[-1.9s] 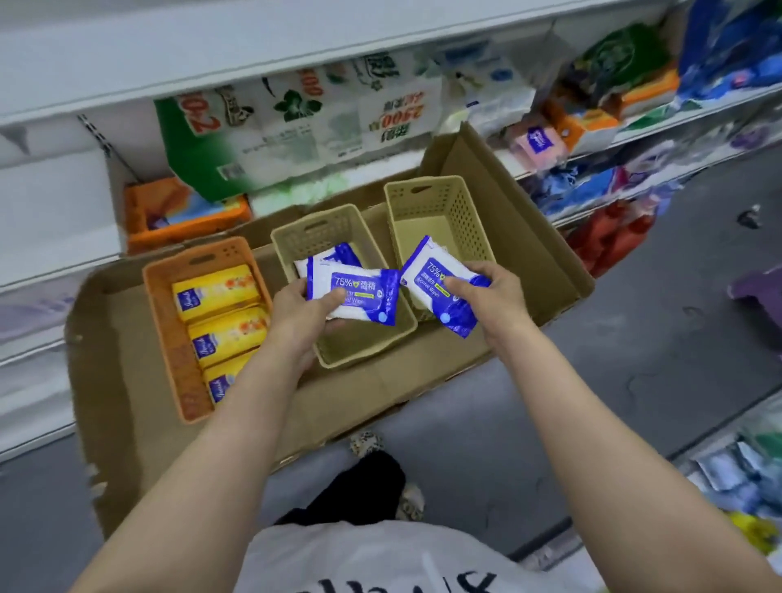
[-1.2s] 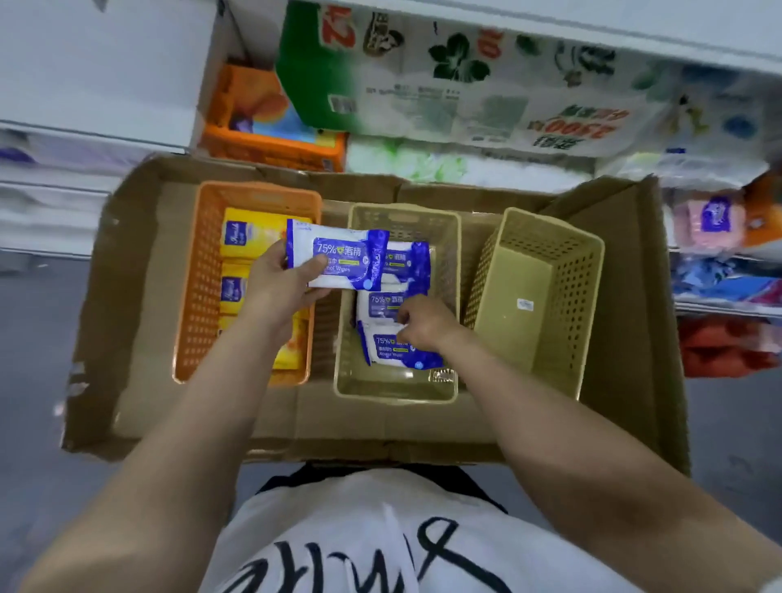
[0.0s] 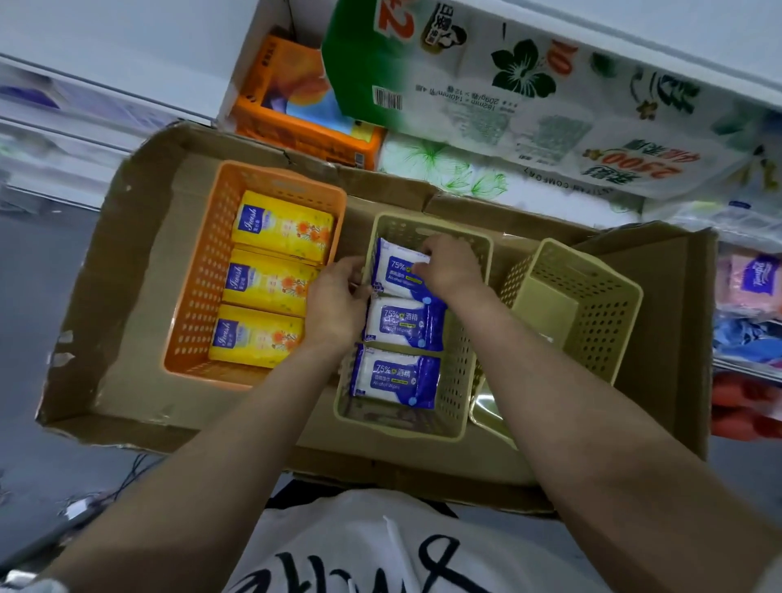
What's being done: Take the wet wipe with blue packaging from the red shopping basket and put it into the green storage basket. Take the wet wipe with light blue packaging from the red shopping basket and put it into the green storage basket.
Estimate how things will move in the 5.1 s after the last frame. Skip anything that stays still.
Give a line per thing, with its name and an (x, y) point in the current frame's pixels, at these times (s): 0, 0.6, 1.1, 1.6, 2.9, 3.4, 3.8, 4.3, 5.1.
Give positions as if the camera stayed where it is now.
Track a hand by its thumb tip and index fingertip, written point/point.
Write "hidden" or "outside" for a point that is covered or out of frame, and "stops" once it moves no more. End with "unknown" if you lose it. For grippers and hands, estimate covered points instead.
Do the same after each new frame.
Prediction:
blue and white alcohol wipe pack: (406, 271) (412, 271) (410, 295) stops
left hand: (367, 282)/(367, 257) (369, 282)/(367, 256) (344, 266)/(330, 223) outside outside outside outside outside outside
right hand: (418, 266)/(422, 258) (401, 292)/(413, 259) (440, 258)/(446, 227) (86, 427)/(64, 324) outside outside outside outside outside

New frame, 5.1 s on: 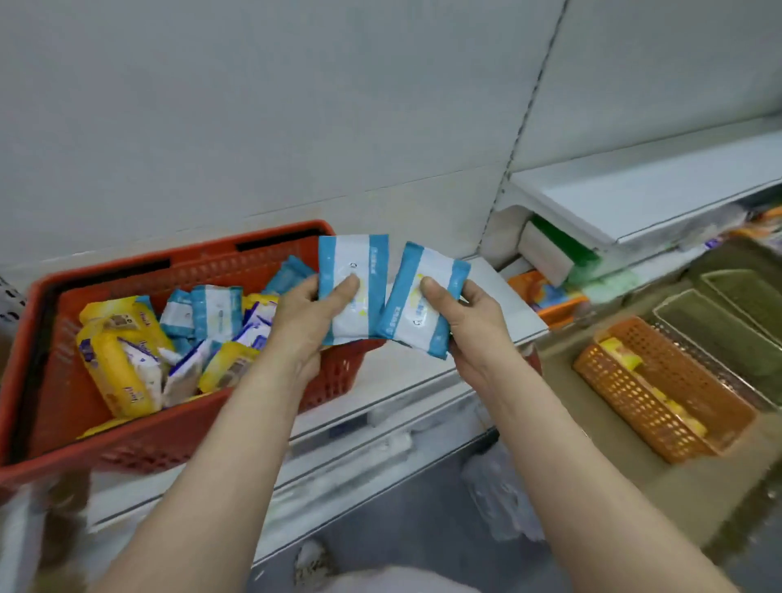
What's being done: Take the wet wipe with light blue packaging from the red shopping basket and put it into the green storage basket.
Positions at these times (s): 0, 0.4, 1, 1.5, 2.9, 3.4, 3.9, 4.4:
light blue wet wipe pack: (423, 300) (764, 440) outside outside (695, 313) (723, 299) (712, 308) (712, 308)
light blue wet wipe pack: (353, 287) (690, 407) outside outside (732, 304) (753, 297) (759, 304) (739, 329)
left hand: (355, 284)/(356, 279) (685, 402)/(681, 396) outside outside (728, 303)/(709, 306) (742, 299)/(729, 300) (736, 309)/(725, 311) (741, 316)/(740, 314)
right hand: (421, 287)/(425, 283) outside outside outside (716, 305)/(709, 293) (731, 276)/(719, 283) (749, 299)/(733, 295) (727, 318)/(711, 313)

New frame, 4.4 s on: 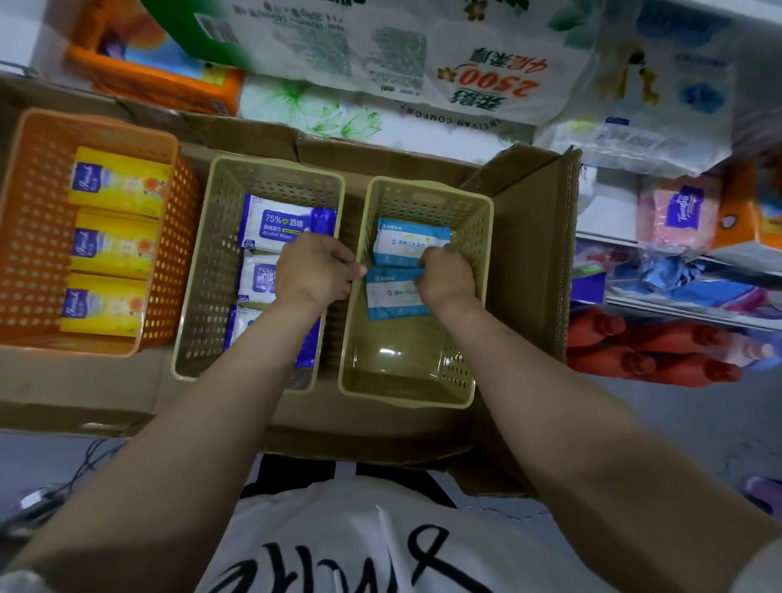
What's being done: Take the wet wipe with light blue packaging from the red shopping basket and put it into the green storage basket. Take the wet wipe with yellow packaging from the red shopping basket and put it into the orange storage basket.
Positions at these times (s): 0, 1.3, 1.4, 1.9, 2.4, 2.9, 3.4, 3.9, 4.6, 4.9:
left hand: (365, 267)/(356, 260) (236, 240)/(208, 183) (149, 246)/(112, 174) outside outside outside outside outside outside outside
right hand: (424, 276)/(426, 257) (366, 188)/(380, 143) (298, 172)/(309, 108) outside outside outside outside outside outside outside

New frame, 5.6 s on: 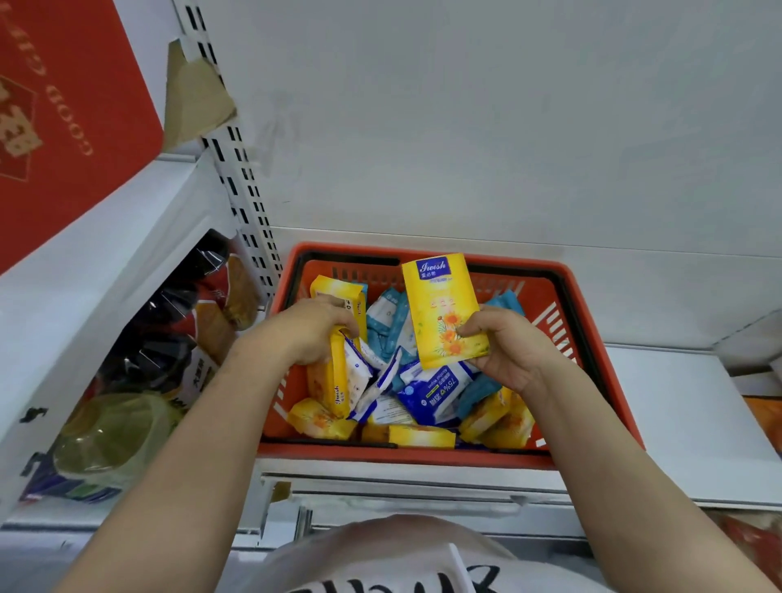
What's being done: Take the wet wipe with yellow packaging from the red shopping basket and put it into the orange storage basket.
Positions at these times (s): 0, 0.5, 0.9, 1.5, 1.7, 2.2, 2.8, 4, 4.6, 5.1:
yellow wet wipe pack: (444, 309) (448, 310) (529, 377) outside outside outside outside outside outside outside
yellow wet wipe pack: (330, 361) (353, 324) (436, 373) outside outside outside outside outside outside outside
left hand: (323, 361)/(357, 331) (349, 298)/(317, 296) (442, 337)/(436, 314) outside outside outside outside outside outside outside
right hand: (451, 335)/(441, 317) (446, 302)/(434, 303) (534, 363)/(518, 355) outside outside outside outside outside outside outside

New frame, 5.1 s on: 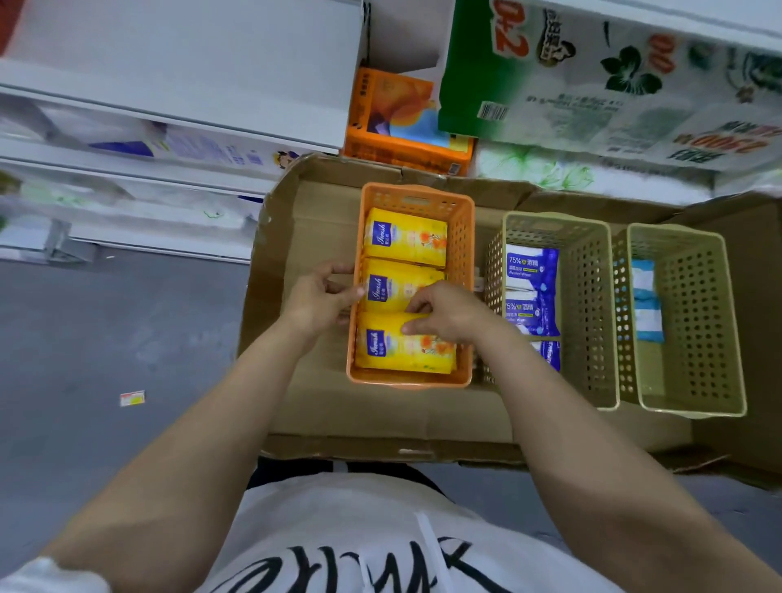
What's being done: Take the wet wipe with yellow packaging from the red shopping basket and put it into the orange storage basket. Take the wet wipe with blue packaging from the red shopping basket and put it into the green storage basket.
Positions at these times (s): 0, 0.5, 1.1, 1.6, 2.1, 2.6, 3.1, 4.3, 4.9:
left hand: (364, 289)/(356, 273) (367, 288)/(358, 270) (359, 281)/(346, 264) (60, 172)/(39, 120) outside outside outside outside outside
right hand: (400, 330)/(406, 312) (387, 334)/(406, 299) (395, 300)/(404, 271) (231, 110)/(250, 63) outside outside outside outside outside

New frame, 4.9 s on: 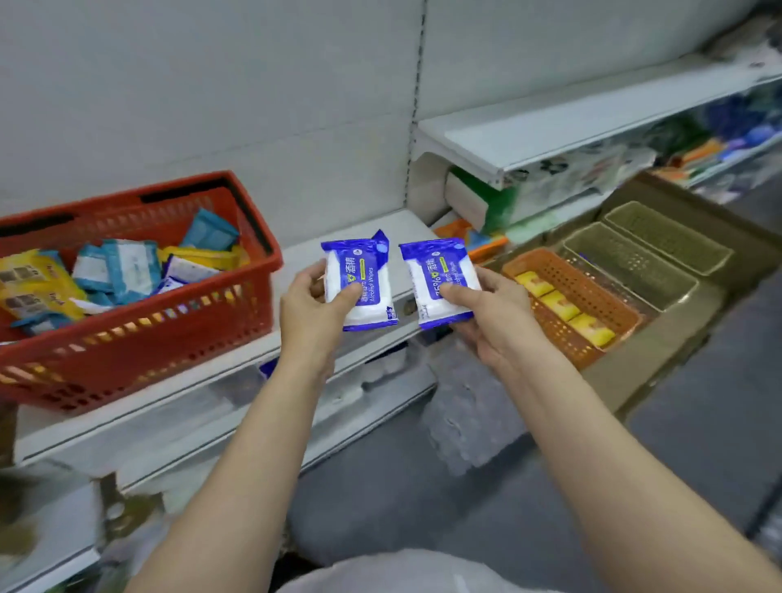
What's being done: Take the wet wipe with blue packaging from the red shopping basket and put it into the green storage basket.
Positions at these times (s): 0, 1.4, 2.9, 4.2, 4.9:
blue and white alcohol wipe pack: (441, 281) (704, 249) (596, 253) stops
blue and white alcohol wipe pack: (359, 282) (650, 250) (603, 262) (608, 285) (609, 283)
left hand: (358, 290)/(337, 265) (652, 240)/(631, 244) (598, 248)/(587, 256) (607, 276)/(595, 273) (606, 275)/(591, 276)
right hand: (437, 293)/(446, 273) (706, 242)/(716, 235) (609, 256)/(605, 246) (633, 298)/(620, 292) (622, 295)/(597, 282)

